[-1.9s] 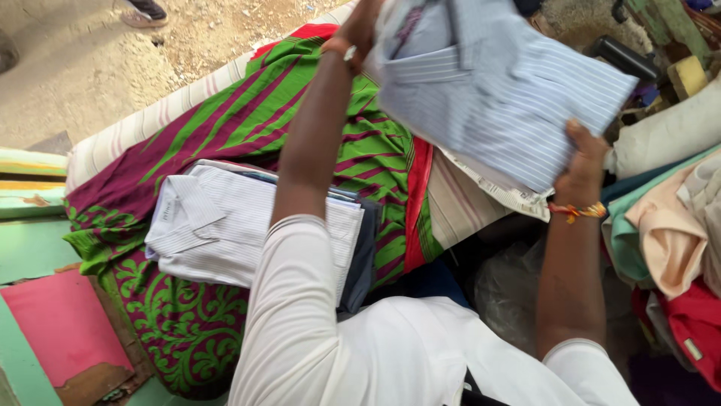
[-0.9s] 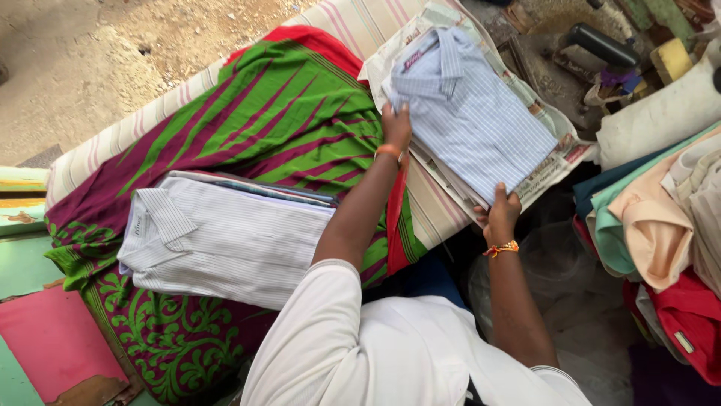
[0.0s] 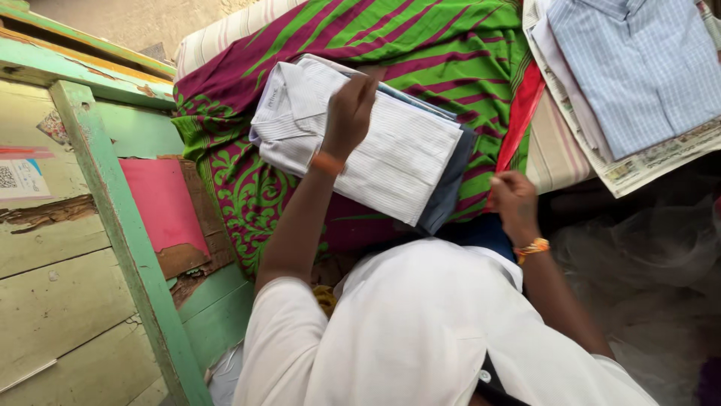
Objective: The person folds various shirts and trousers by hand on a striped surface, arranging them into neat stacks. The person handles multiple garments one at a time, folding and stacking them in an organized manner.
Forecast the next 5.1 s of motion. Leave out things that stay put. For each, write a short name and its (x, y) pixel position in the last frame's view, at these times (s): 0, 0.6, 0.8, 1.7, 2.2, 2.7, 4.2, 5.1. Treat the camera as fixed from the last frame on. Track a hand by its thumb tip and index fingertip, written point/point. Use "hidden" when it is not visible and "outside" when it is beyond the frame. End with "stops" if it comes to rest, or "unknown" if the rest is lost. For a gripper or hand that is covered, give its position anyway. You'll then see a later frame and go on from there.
white pinstriped folded shirt bundle: (360, 144) (351, 137) (350, 139) (340, 133) (683, 65) (655, 49) (647, 105) (647, 105)
blue plaid folded shirt: hidden hidden hidden hidden (350, 140) (350, 140) (336, 136) (344, 135)
left hand: (375, 81)/(373, 85) (351, 215)/(358, 209) (364, 230)/(371, 225) (288, 130)/(319, 108) (529, 30)/(573, 27) outside (375, 181)/(374, 168) (372, 195)/(375, 183)
right hand: (494, 180)/(494, 181) (426, 146)/(438, 132) (427, 144)/(437, 130) (405, 157)/(427, 122) outside (687, 132)/(689, 122) (417, 147)/(419, 133) (432, 171)/(432, 166)

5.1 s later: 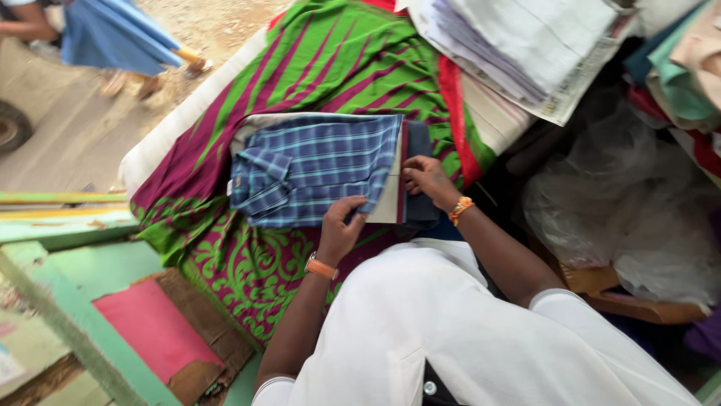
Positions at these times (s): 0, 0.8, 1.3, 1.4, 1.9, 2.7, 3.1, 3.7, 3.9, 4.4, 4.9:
left hand: (365, 212)/(363, 201) (391, 173)/(382, 159) (386, 172)/(372, 160) (396, 178)/(377, 157) (381, 173)/(368, 147) (398, 180)/(373, 146) (385, 178)/(369, 147) (412, 178)/(397, 137) (411, 178)/(398, 138) (410, 174)/(400, 134) (419, 174)/(405, 139)
right hand: (406, 169)/(402, 167) (411, 182)/(398, 166) (405, 175)/(396, 165) (403, 174)/(393, 166) (410, 171)/(402, 158) (404, 185)/(384, 158) (407, 174)/(399, 159) (429, 178)/(420, 166) (467, 190)/(461, 183) (449, 223)/(444, 214) (453, 251)/(450, 243)

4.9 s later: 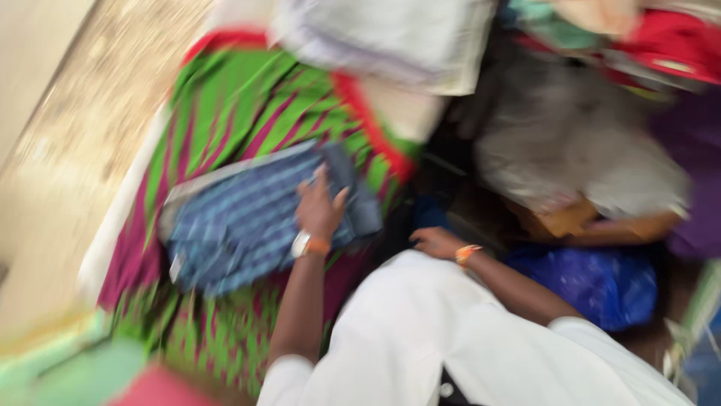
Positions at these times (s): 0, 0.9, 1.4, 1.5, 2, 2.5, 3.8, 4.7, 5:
blue plaid folded shirt: (248, 220) (267, 213) (254, 189) (255, 188) (260, 201) (254, 206) stops
left hand: (346, 193)/(320, 165) (250, 265)/(258, 247) (270, 262)/(264, 261) (300, 253)/(299, 246) (297, 235)/(294, 238) (313, 237)/(314, 237) (328, 222)/(320, 231) (339, 231)/(327, 240) (341, 233)/(327, 241)
right hand: (415, 247)/(411, 239) (296, 254)/(266, 236) (298, 227)/(254, 214) (294, 221)/(256, 205) (342, 248)/(297, 228) (343, 140)/(337, 138) (334, 137)/(337, 132) (342, 134)/(344, 123) (342, 133)/(344, 123)

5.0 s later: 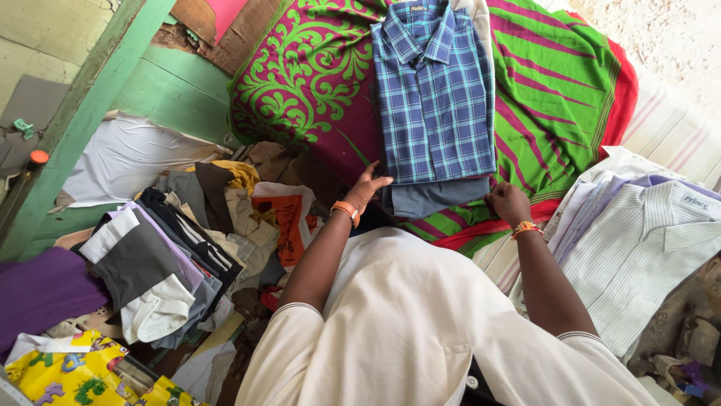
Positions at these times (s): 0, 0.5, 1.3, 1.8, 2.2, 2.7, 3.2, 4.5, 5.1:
left hand: (390, 178)/(382, 160) (393, 181)/(382, 159) (388, 173)/(382, 158) (433, 182)/(440, 173) (554, 368)/(568, 370) outside outside outside outside
right hand: (485, 194)/(494, 197) (487, 192)/(495, 195) (464, 177)/(463, 181) (503, 248)/(503, 248) (472, 374)/(469, 371) outside outside outside outside

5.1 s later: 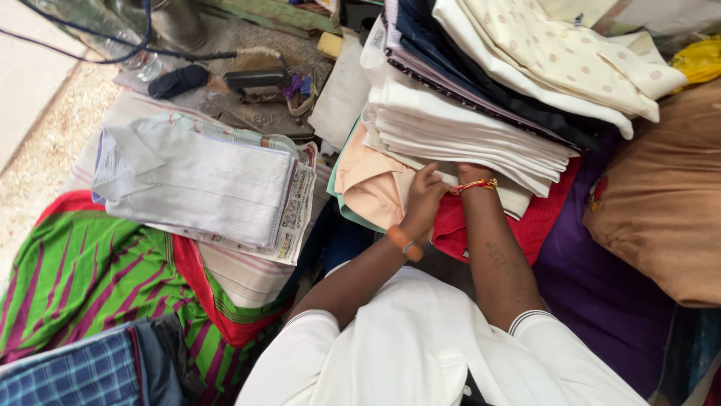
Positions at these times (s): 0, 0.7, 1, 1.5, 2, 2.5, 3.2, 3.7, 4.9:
cream striped folded shirt: (451, 178) (452, 165) (452, 163) (446, 159) (406, 191) (251, 257) (151, 287) (171, 292) (171, 292)
tall stack of folded clothes with polka-dot shirt: (501, 85) (527, 75) (528, 70) (541, 64) (544, 60) (524, 69) (515, 73) (519, 67) (519, 74)
left hand: (446, 183)/(439, 164) (436, 145)/(440, 132) (432, 138)/(436, 124) (443, 163)/(456, 157) (423, 239)/(427, 230) (258, 322)/(257, 271) (146, 328)/(148, 303) (389, 191)/(394, 178) (425, 134)/(422, 116)
right hand: (489, 121)/(476, 113) (517, 104)/(498, 87) (520, 101)/(498, 82) (535, 92)/(510, 67) (534, 89)/(509, 65) (502, 105)/(481, 86) (501, 105)/(481, 88) (510, 96)/(489, 77) (506, 113)/(485, 94)

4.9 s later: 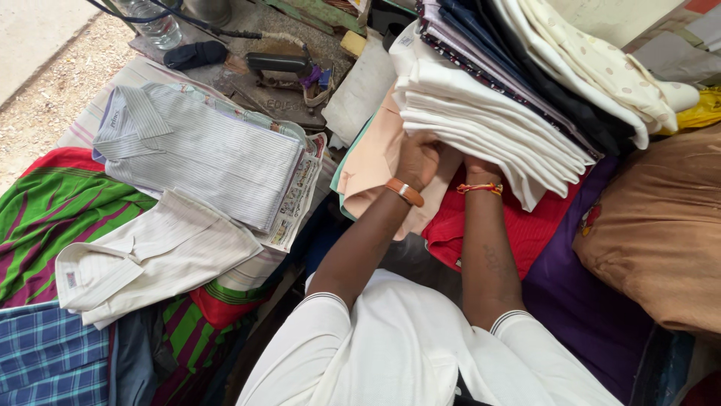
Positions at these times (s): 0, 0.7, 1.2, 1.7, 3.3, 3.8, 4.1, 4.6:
blue plaid folded shirt: (47, 359) (47, 359) (47, 359) (47, 359) outside outside outside outside
cream striped folded shirt: (158, 257) (158, 257) (158, 257) (158, 257) hidden outside (2, 351) outside
tall stack of folded clothes with polka-dot shirt: (530, 90) (511, 106) (483, 132) (483, 132) hidden hidden hidden hidden
left hand: (433, 135)/(432, 118) (370, 130)/(353, 112) (322, 199)/(322, 191) (267, 265)/(266, 259) outside outside outside outside
right hand: (511, 127)/(494, 107) (485, 150)/(468, 138) (463, 193)/(442, 189) (324, 225)/(317, 225) unknown

